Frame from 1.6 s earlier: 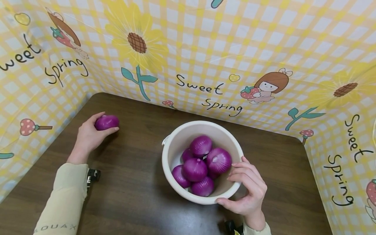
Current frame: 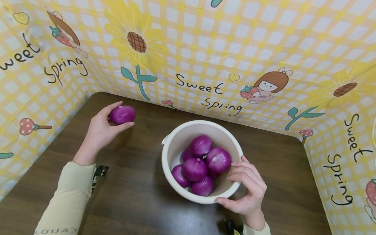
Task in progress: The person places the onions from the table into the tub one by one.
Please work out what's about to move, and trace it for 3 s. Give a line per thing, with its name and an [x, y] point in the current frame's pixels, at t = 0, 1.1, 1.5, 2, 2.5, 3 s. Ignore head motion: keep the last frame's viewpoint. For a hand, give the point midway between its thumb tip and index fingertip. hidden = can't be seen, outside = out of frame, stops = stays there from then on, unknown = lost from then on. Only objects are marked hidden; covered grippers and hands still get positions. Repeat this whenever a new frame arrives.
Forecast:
purple onion: [122, 115] [133, 116] [139, 118] [143, 118] [145, 118] [149, 120]
left hand: [123, 112] [133, 115] [139, 117] [143, 118] [146, 118] [150, 121]

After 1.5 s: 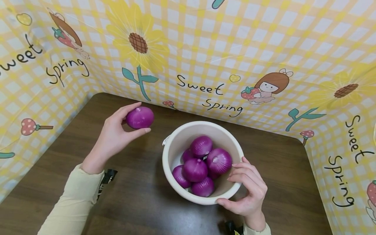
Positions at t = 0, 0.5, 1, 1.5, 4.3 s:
purple onion: [140, 118] [144, 119] [146, 119] [150, 121] [173, 132]
left hand: [140, 117] [144, 118] [147, 119] [151, 121] [173, 134]

